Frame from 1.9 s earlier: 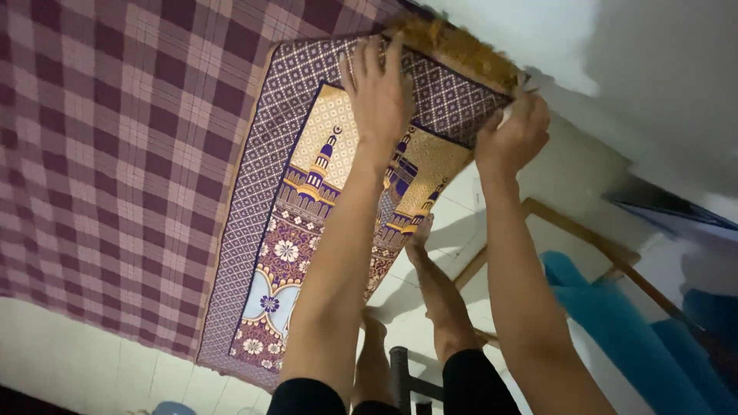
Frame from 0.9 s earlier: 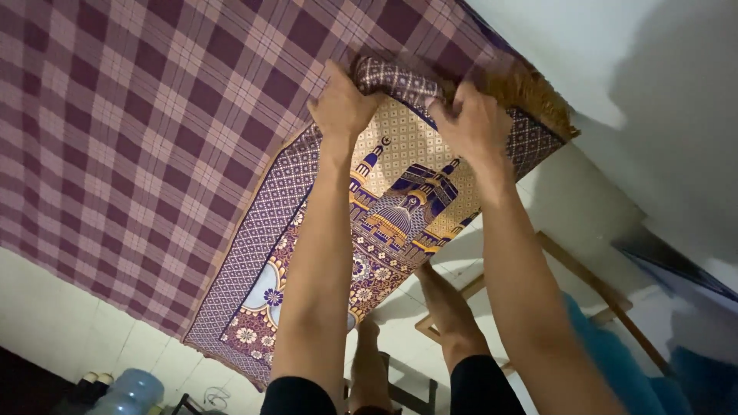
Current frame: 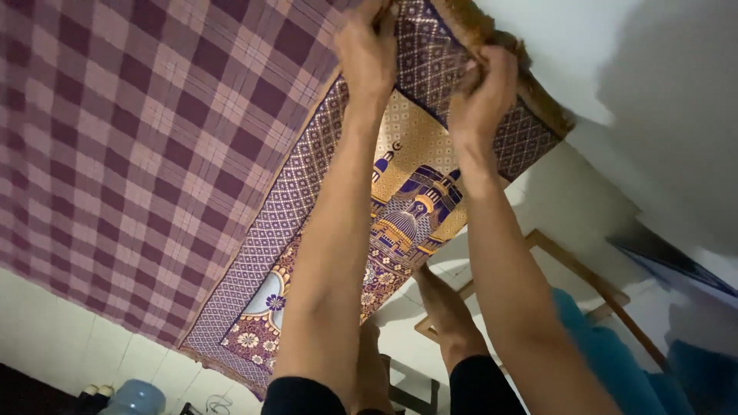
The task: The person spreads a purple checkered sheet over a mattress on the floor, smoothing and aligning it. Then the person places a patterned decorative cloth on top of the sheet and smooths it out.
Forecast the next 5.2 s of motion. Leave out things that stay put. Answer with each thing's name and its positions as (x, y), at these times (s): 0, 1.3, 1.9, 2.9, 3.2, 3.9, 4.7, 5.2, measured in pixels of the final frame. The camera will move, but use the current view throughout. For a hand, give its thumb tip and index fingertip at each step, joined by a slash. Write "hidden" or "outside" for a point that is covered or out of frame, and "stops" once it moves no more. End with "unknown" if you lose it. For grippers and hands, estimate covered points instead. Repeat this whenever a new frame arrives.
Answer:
patterned prayer mat with gold fringe: (369, 225) (369, 233) (350, 251) (325, 291) (283, 326) (276, 321) (260, 337) (258, 338)
left hand: (393, 16)/outside (451, 239)/(445, 234) (389, 331)/(383, 319) (253, 384)/(249, 376) (213, 375)/(207, 358) (211, 313)/(193, 302) (203, 340)/(206, 325) (204, 336)/(201, 333)
right hand: (475, 66)/(481, 54) (541, 158)/(536, 161) (413, 266)/(421, 255) (285, 390)/(282, 369) (260, 381)/(264, 365) (293, 372)/(297, 374) (290, 384)/(293, 386) (287, 391)/(291, 400)

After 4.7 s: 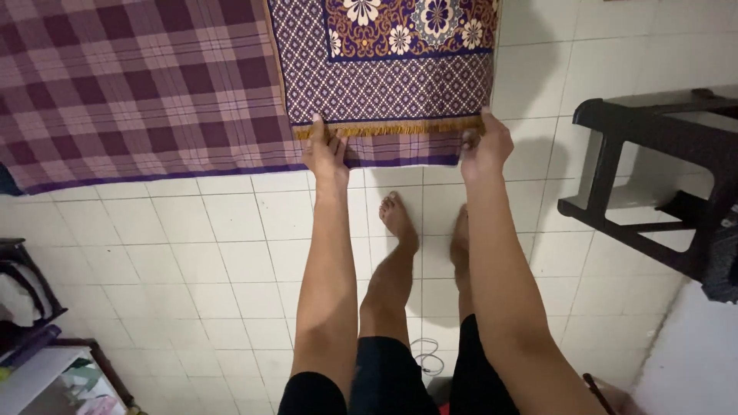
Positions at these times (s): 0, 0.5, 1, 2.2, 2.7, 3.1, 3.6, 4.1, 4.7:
patterned prayer mat with gold fringe: (386, 52) (388, 70) (388, 60) (390, 60) (393, 58) (390, 36) outside outside outside
left hand: (319, 115)/(319, 129) (324, 141)/(322, 152) (322, 147)/(323, 158) (315, 155)/(308, 156) (362, 149)/(329, 124) (386, 138)/(360, 102) (375, 77)/(346, 64) (399, 7)/outside outside
right hand: (480, 114)/(488, 120) (485, 140)/(500, 146) (482, 148)/(493, 147) (488, 147)/(489, 137) (434, 124)/(476, 97) (444, 100)/(476, 72) (468, 12)/outside outside outside

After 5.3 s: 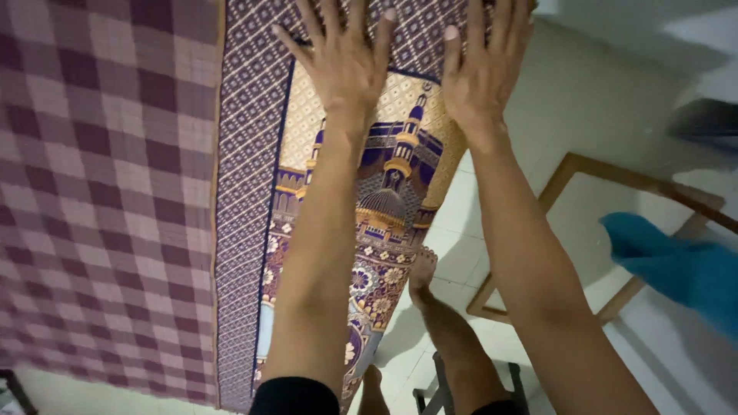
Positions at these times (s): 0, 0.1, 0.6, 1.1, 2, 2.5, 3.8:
patterned prayer mat with gold fringe: (340, 202) (341, 208) (331, 224) (325, 256) (305, 354) (301, 372) (293, 374)
left hand: (390, 13)/outside outside (404, 197)/(379, 165) (371, 328)/(344, 314) outside/(279, 413) (287, 413)/(274, 396) (282, 409)/(273, 391)
right hand: (457, 30)/outside (461, 24)/outside (436, 118)/(475, 90) (414, 256)/(420, 241) outside/(282, 410) outside/(353, 405) outside

